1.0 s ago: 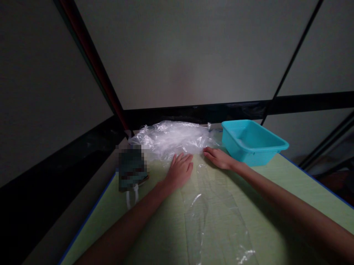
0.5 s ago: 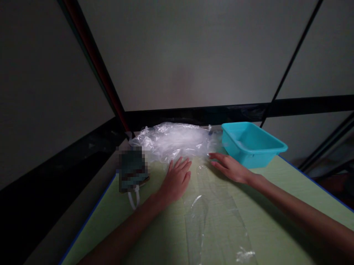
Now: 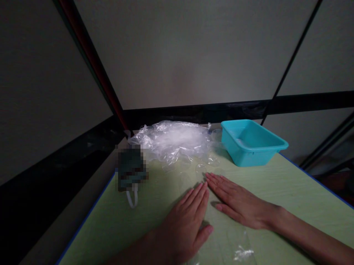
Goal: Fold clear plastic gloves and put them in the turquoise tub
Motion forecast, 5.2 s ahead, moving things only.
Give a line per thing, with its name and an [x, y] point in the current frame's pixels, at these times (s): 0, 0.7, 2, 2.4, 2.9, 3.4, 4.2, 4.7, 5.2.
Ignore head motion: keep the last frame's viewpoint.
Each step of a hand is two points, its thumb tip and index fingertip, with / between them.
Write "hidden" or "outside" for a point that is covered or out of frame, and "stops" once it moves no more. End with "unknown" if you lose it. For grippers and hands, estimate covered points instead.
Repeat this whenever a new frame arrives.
clear plastic glove: [215, 213] [215, 213] [215, 213] [215, 213] [215, 213] [215, 213] [215, 213] [215, 223] [213, 209]
left hand: [209, 230]/[213, 195] [203, 225]/[217, 201] [208, 230]/[199, 189] [197, 208]/[194, 177] [191, 184]/[216, 197] [188, 181]/[215, 200] [183, 179]/[207, 196] [189, 184]/[212, 204] [185, 179]/[211, 202]
right hand: [217, 209]/[206, 183] [222, 223]/[207, 185] [217, 228]/[208, 185] [230, 194]/[216, 174] [229, 188]/[227, 204] [236, 182]/[238, 204] outside outside [240, 198]/[239, 195]

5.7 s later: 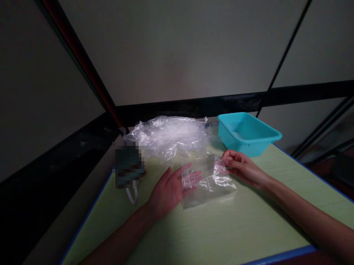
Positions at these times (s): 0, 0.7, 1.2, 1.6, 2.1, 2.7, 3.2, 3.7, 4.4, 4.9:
clear plastic glove: [209, 183] [207, 183] [205, 182] [205, 182] [205, 182] [205, 182] [206, 180] [206, 177] [208, 181] [215, 212]
left hand: [174, 165]/[194, 164] [198, 201]/[203, 174] [199, 202]/[201, 176] [194, 195]/[192, 173] [203, 217]/[203, 181] [198, 211]/[202, 181] [196, 204]/[200, 196] [196, 204]/[199, 196] [188, 189]/[193, 190] [190, 183]/[187, 185]
right hand: [223, 160]/[225, 161] [219, 189]/[205, 172] [220, 184]/[208, 170] [218, 186]/[207, 171] [219, 229]/[202, 186] [225, 218]/[207, 187] [230, 197]/[233, 201] [232, 194]/[229, 196] [231, 180]/[227, 183] [224, 174]/[229, 177]

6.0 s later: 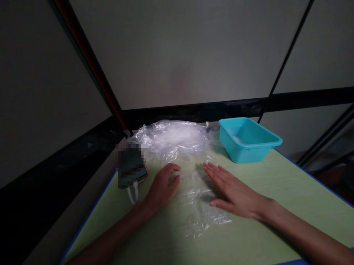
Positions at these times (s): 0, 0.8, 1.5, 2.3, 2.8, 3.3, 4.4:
left hand: [177, 176]/[181, 172] [223, 212]/[209, 174] [191, 203]/[186, 173] [190, 198]/[191, 174] [184, 183]/[187, 172] [187, 183]/[190, 179] [184, 182]/[186, 180]
right hand: [211, 206]/[204, 170] [206, 203]/[204, 173] [209, 200]/[205, 171] [215, 188]/[207, 166] [220, 176]/[213, 164] [215, 176]/[214, 178] [231, 220]/[236, 227]

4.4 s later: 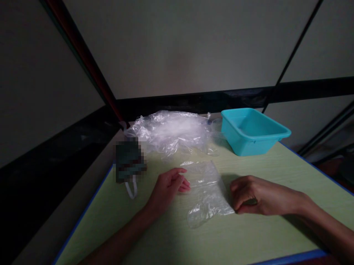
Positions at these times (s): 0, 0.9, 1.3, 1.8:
right hand: [235, 214]/[240, 221] [240, 204]/[236, 211] [239, 210]/[237, 217] [240, 207]/[241, 219]

